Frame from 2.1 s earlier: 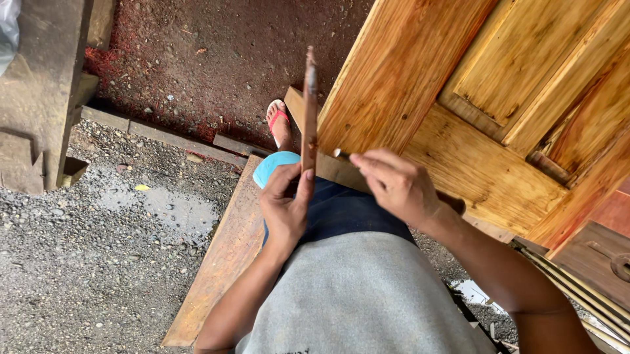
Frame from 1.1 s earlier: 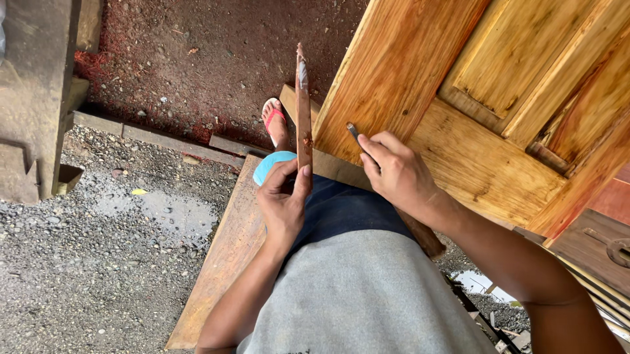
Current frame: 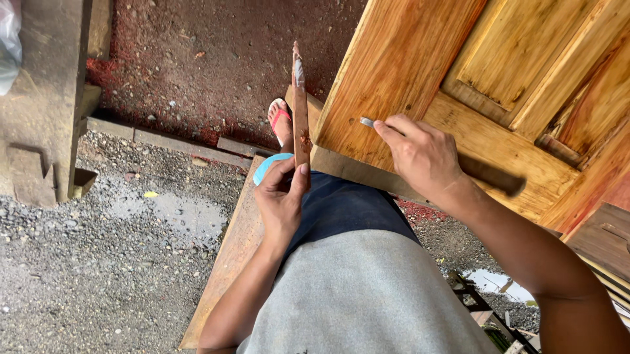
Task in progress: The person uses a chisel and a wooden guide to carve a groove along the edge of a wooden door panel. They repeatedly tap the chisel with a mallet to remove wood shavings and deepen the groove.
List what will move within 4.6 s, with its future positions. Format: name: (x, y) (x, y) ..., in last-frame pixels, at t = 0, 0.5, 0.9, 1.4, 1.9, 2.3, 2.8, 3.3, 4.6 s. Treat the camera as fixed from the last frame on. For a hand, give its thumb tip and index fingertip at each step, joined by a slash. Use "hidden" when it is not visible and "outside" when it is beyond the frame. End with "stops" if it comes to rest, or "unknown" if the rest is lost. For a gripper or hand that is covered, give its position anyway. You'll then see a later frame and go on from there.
pointed wooden stick with putty: (300, 114) (318, 118) (348, 136) (385, 130) (400, 128) (391, 127) (395, 128) (398, 121) (351, 110)
chisel with dark wooden handle: (442, 154) (401, 184) (415, 195) (457, 191) (469, 185) (460, 187) (454, 189) (469, 183) (445, 164)
left hand: (305, 165)/(302, 156) (321, 170)/(317, 161) (342, 177)/(345, 171) (377, 174)/(379, 169) (387, 173)/(386, 165) (383, 170)/(386, 166) (384, 169)/(386, 161) (385, 168)/(383, 157) (344, 156)/(343, 146)
right hand: (389, 132)/(378, 130) (366, 170)/(353, 159) (379, 181)/(372, 172) (422, 176)/(414, 168) (429, 174)/(417, 167) (423, 169)/(414, 169) (422, 173)/(416, 171) (433, 168)/(422, 164) (426, 131)/(423, 115)

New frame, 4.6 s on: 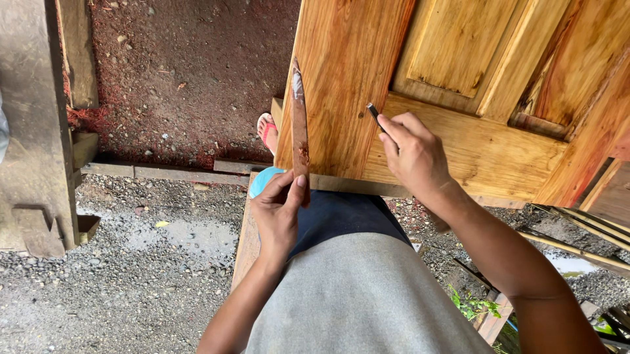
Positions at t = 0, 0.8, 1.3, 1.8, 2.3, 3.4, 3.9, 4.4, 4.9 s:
pointed wooden stick with putty: (300, 132) (300, 132) (297, 132) (289, 135) (274, 135) (127, 21) outside outside outside
chisel with dark wooden handle: (408, 167) (404, 166) (395, 190) (405, 169) (402, 195) (284, 163) (242, 129) (275, 25) outside
left hand: (301, 178)/(299, 167) (300, 178)/(298, 168) (300, 179)/(297, 169) (292, 181)/(289, 172) (284, 184)/(280, 173) (116, 71)/(129, 70) outside outside outside
right hand: (384, 137)/(377, 122) (377, 146)/(369, 136) (370, 154)/(365, 139) (381, 149)/(373, 135) (373, 153)/(367, 142) (265, 141)/(264, 120) (219, 103)/(221, 86) outside outside

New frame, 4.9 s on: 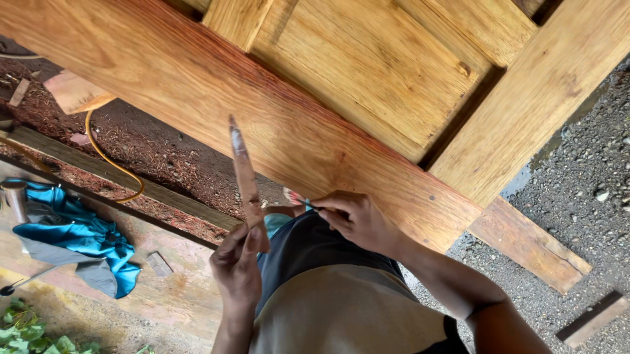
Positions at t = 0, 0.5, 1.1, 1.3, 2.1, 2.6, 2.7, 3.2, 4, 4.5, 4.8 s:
pointed wooden stick with putty: (247, 183) (277, 143) (285, 142) (295, 134) (311, 136) (302, 138) (301, 139) (296, 141) (307, 144) (294, 139) (292, 135)
chisel with dark wooden handle: (345, 218) (339, 201) (322, 197) (351, 199) (448, 157) (448, 147) (454, 144) (414, 183) (346, 208) (346, 196) (359, 194)
left hand: (255, 233)/(255, 228) (270, 186)/(274, 180) (270, 180)/(280, 175) (282, 175)/(288, 177) (302, 175)/(306, 177) (296, 180)/(300, 181) (296, 180)/(300, 181) (290, 183)/(296, 178) (296, 180)/(307, 175) (285, 185)/(286, 170) (280, 181)/(281, 168)
right hand: (322, 213)/(311, 204) (310, 186)/(295, 176) (299, 183)/(285, 176) (319, 182)/(308, 181) (425, 132)/(410, 122) (418, 126)/(402, 117) (418, 128)/(398, 122) (399, 138)/(393, 119) (323, 193)/(309, 189) (325, 181)/(307, 179) (346, 183)/(322, 177)

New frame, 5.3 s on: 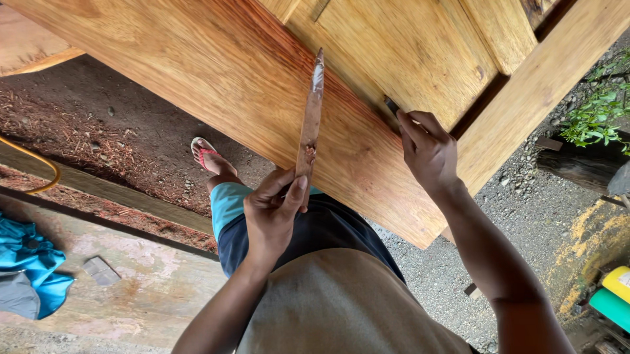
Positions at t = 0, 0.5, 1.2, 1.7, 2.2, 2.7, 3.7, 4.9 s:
pointed wooden stick with putty: (310, 130) (307, 131) (303, 133) (296, 134) (287, 140) (304, 150) (313, 171) (238, 197)
chisel with dark wooden handle: (425, 148) (424, 147) (425, 154) (433, 156) (457, 158) (426, 176) (400, 212) (473, 94)
left hand: (302, 179)/(303, 167) (302, 178)/(303, 169) (298, 180)/(298, 168) (296, 183)/(293, 170) (285, 189)/(282, 174) (300, 191)/(304, 175) (312, 223)/(308, 206) (248, 242)/(250, 230)
right hand: (407, 125)/(397, 113) (405, 122)/(395, 112) (407, 128)/(396, 116) (406, 125)/(396, 114) (412, 125)/(406, 118) (397, 160)/(379, 148) (380, 205)/(357, 202) (403, 99)/(403, 102)

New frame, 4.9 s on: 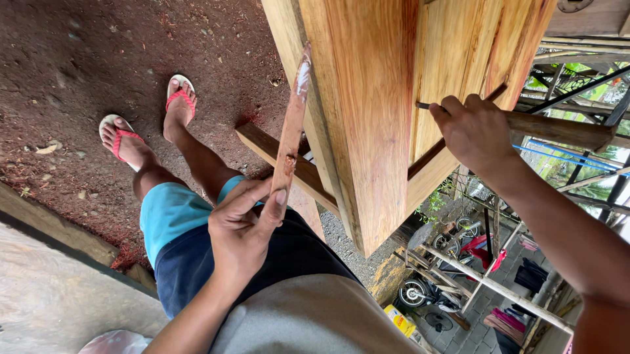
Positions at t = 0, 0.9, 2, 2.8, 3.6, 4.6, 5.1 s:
pointed wooden stick with putty: (291, 130) (288, 139) (289, 31) hidden hidden outside outside
chisel with dark wooden handle: (514, 122) (426, 171) (399, 178) outside hidden outside outside
left hand: (282, 196)/(283, 181) (280, 198)/(277, 180) (283, 131)/(279, 115) unknown
right hand: (445, 109)/(442, 112) (419, 143)/(422, 124) (381, 138)/(380, 116) outside unknown

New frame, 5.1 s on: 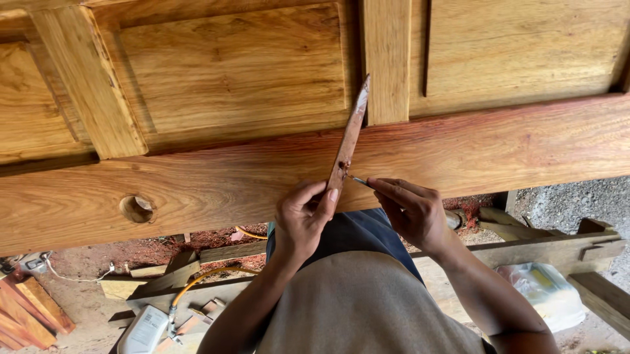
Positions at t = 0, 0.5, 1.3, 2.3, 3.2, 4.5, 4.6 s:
pointed wooden stick with putty: (348, 146) (340, 147) (340, 152) (332, 145) (309, 148) (294, 164) (294, 167)
chisel with dark wooden handle: (405, 202) (388, 199) (380, 228) (392, 205) (441, 155) (456, 71) (453, 70)
left hand: (335, 190)/(336, 185) (333, 190)/(337, 185) (329, 199)/(335, 197) (322, 195)/(325, 185) (303, 194)/(306, 190) (294, 208)/(298, 203) (294, 211)/(298, 205)
right hand: (376, 190)/(364, 182) (364, 191)/(352, 185) (363, 206)/(354, 200) (365, 195)/(352, 190) (408, 142)/(389, 134) (408, 105)/(389, 113) (407, 107)/(389, 116)

